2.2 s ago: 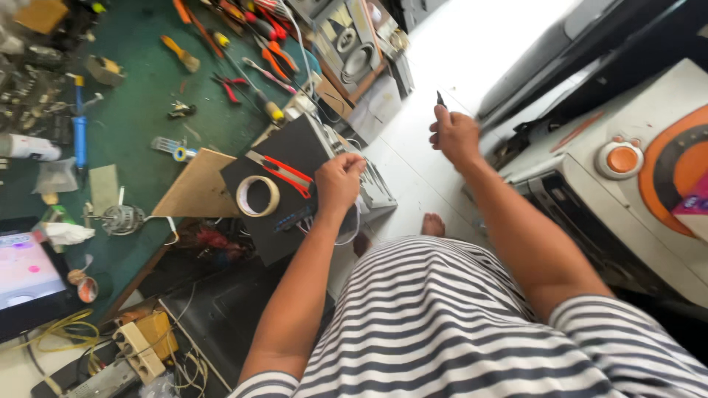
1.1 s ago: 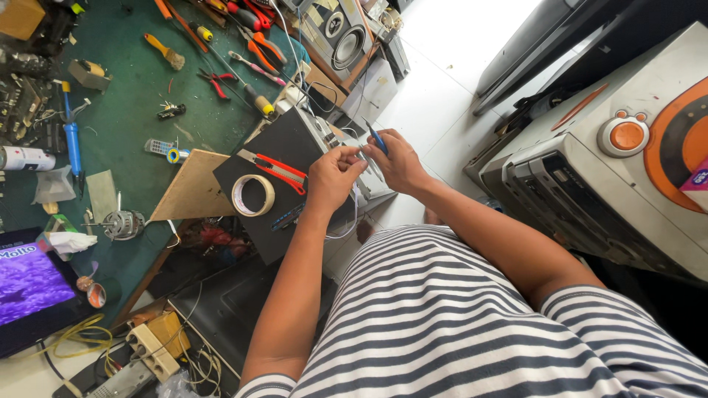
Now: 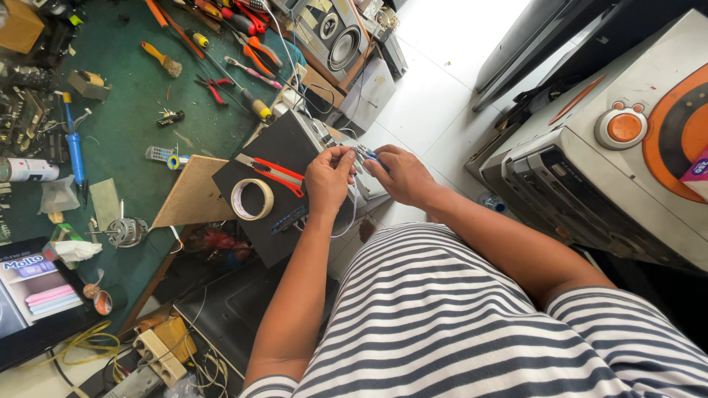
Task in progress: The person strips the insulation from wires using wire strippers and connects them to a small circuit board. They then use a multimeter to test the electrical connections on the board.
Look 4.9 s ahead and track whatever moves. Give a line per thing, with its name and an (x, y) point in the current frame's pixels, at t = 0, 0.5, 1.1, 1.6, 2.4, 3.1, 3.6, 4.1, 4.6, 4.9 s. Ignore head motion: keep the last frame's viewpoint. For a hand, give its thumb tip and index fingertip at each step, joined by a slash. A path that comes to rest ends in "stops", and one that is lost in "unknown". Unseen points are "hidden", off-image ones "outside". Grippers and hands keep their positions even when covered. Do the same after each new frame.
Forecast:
blue-handled wire cutters: (370, 156) (392, 146) (377, 142) (395, 149) (391, 168) (381, 161) (366, 162) (319, 184) (312, 205) (332, 197)
small circuit board with wires: (289, 220) (289, 220) hidden hidden hidden hidden (336, 276) (301, 231) (303, 215) (295, 217)
left hand: (354, 153)/(353, 152) (358, 157)/(356, 158) (352, 155)/(351, 156) (345, 154)/(345, 154) (338, 152)/(336, 148) (400, 219)/(387, 189) (297, 244)/(312, 238) (265, 225)/(278, 213) (276, 229)/(282, 212) (278, 232)/(281, 217)
right hand: (368, 161)/(377, 174) (387, 152)/(396, 165) (357, 152)/(366, 149) (385, 171)/(379, 158) (379, 186)/(385, 181) (372, 176)/(378, 180) (366, 161)/(367, 180) (309, 222)/(304, 203) (298, 234)/(309, 224) (315, 218)/(318, 211)

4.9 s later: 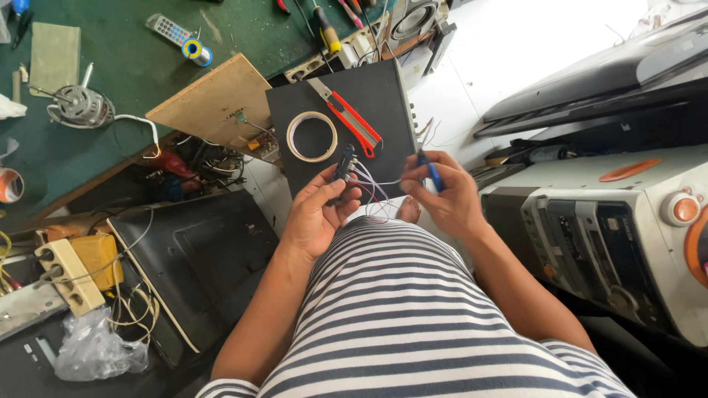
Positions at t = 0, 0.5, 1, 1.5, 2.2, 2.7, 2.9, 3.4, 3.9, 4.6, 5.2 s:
blue-handled wire cutters: (430, 170) (436, 207) (421, 200) (439, 216) (440, 219) (503, 226) (512, 228) (508, 218) (509, 204) (483, 202) (462, 208)
small circuit board with wires: (343, 172) (335, 172) (331, 171) (342, 174) (344, 173) (334, 163) (345, 161) (347, 157) (342, 162) (345, 177) (345, 177)
left hand: (340, 183)/(343, 168) (329, 178)/(335, 170) (323, 178)/(333, 169) (334, 182)/(343, 170) (346, 181)/(349, 167) (337, 168)/(336, 159) (347, 168)/(345, 152) (349, 167)/(342, 149) (344, 169)/(337, 158) (405, 219)/(401, 215) (427, 232)/(425, 231)
right hand: (401, 185)/(405, 179) (417, 208)/(426, 207) (409, 198)/(414, 200) (418, 211)/(419, 208) (416, 240)/(424, 237) (480, 239)/(487, 233) (481, 241)/(483, 236) (488, 238)/(483, 235) (501, 232)/(497, 235) (466, 234)/(463, 228) (449, 238)/(448, 234)

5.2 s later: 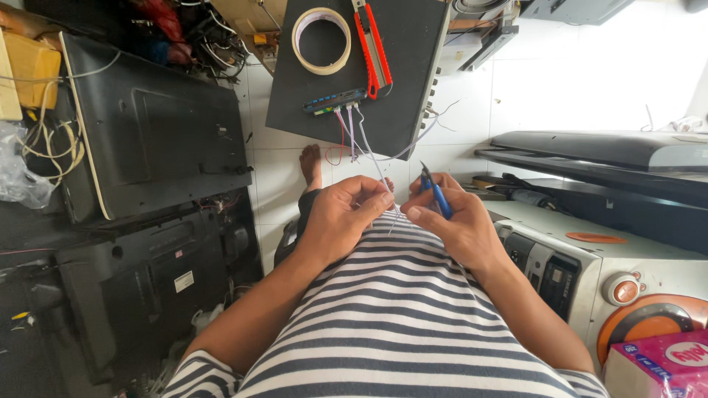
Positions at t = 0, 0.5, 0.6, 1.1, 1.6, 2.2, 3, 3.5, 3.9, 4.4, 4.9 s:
blue-handled wire cutters: (435, 191) (417, 187) (418, 187) (424, 193) (438, 198) (444, 199) (458, 206) (460, 205) (467, 204) (491, 203) (499, 197)
small circuit board with wires: (336, 102) (336, 102) (336, 102) (336, 102) (336, 102) (336, 102) (336, 102) (336, 102) (352, 112) (377, 143) (411, 190)
left hand: (389, 198)/(388, 198) (388, 195)/(386, 192) (388, 193)/(389, 190) (385, 170)/(388, 170) (389, 154)/(391, 160) (386, 147)/(388, 152) (374, 142)/(376, 146) (373, 141)/(375, 143) (342, 116)/(346, 90) (368, 149)/(378, 136) (405, 204)/(407, 209)
right hand: (407, 214)/(409, 211) (393, 215)/(398, 214) (394, 217)/(400, 217) (405, 226)/(412, 226) (422, 232)/(424, 230) (433, 234)/(433, 233) (450, 236)/(447, 239) (451, 238)/(449, 243) (452, 240)/(455, 236) (461, 223)/(467, 218) (472, 206)/(479, 205)

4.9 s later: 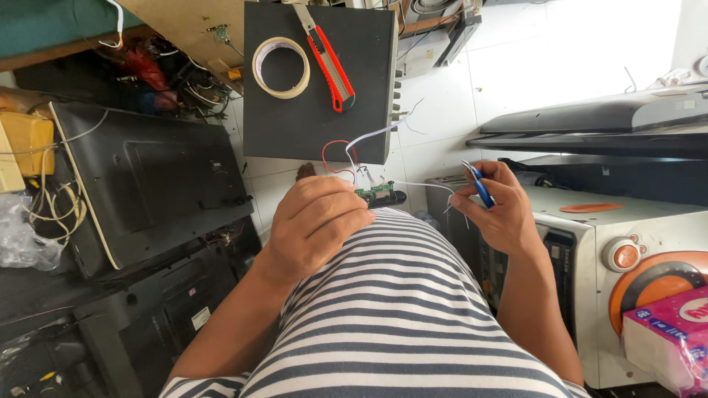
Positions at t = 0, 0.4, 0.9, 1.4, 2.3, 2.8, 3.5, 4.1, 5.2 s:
blue-handled wire cutters: (479, 186) (477, 185) (477, 184) (476, 183) (472, 183) (470, 185) (471, 185) (471, 148) (402, 133)
small circuit board with wires: (374, 196) (374, 195) (377, 189) (375, 184) (388, 185) (400, 194) (407, 206) (355, 174) (308, 153)
left hand: (372, 210)/(376, 213) (372, 208)/(377, 212) (374, 204)/(380, 209) (370, 202)/(379, 204) (386, 208)/(392, 212) (392, 218)/(402, 221) (390, 225)/(400, 226) (335, 199)/(354, 196) (318, 159)/(322, 157)
right hand: (455, 199)/(461, 197) (454, 199)/(459, 197) (454, 199)/(459, 195) (452, 197)/(457, 195) (448, 196)/(454, 194) (448, 198)/(453, 196) (445, 200)/(451, 199) (444, 168)/(445, 171) (378, 146)/(381, 150)

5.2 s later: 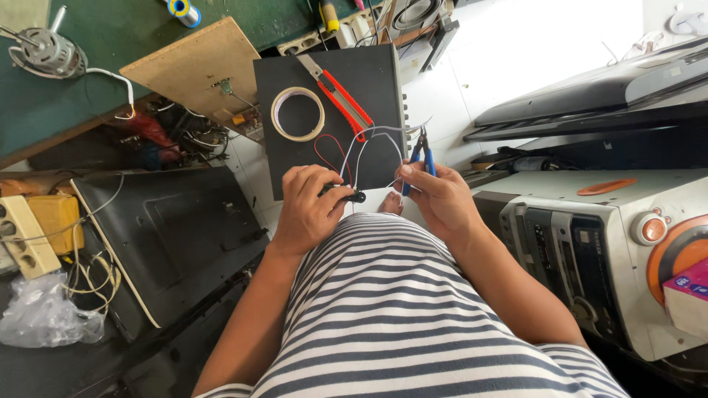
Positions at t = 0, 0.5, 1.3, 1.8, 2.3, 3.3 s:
blue-handled wire cutters: (421, 156) (402, 150) (429, 162) (474, 152) (392, 153) outside
small circuit board with wires: (341, 192) (330, 172) (298, 147) (325, 154) (325, 154) (337, 158)
left hand: (346, 192)/(350, 190) (333, 176)/(339, 163) (305, 157)/(291, 128) (324, 151)/(320, 142) (331, 151)/(335, 145) (336, 164)/(337, 161)
right hand: (401, 171)/(404, 174) (382, 161)/(378, 167) (404, 179)/(410, 173) (439, 138)/(450, 147) (376, 138)/(376, 143) outside

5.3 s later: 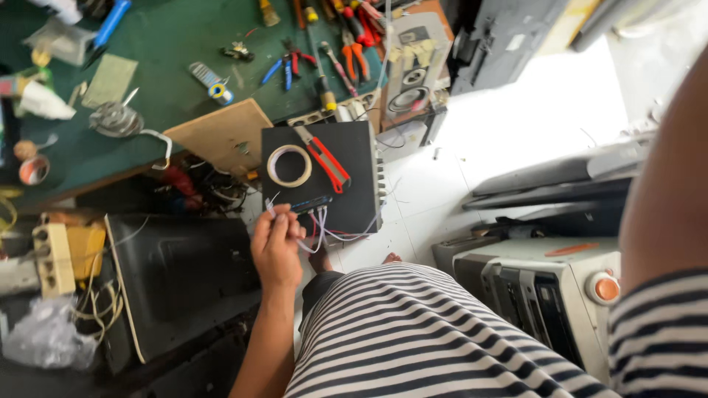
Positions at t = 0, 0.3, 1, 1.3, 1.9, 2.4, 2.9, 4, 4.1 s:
red utility knife: (324, 159) (324, 159) (286, 135) (260, 162) (244, 172) (265, 164) (275, 60) (250, 62) (250, 62)
roll of masking tape: (289, 166) (289, 166) (289, 166) (289, 166) (282, 168) (230, 144) (262, 34) (242, 39) (242, 39)
grey analog multimeter: hidden hidden (374, 142) (336, 153) (295, 155) (295, 155) (295, 155) (330, 160) (338, 167)
left hand: (283, 215)/(287, 206) (320, 181)/(309, 182) (307, 166)/(276, 153) (279, 188)/(251, 180) (266, 193)/(240, 190) (277, 189)/(259, 180) (252, 197)/(269, 198) (336, 173)/(313, 173) (336, 171)/(313, 171)

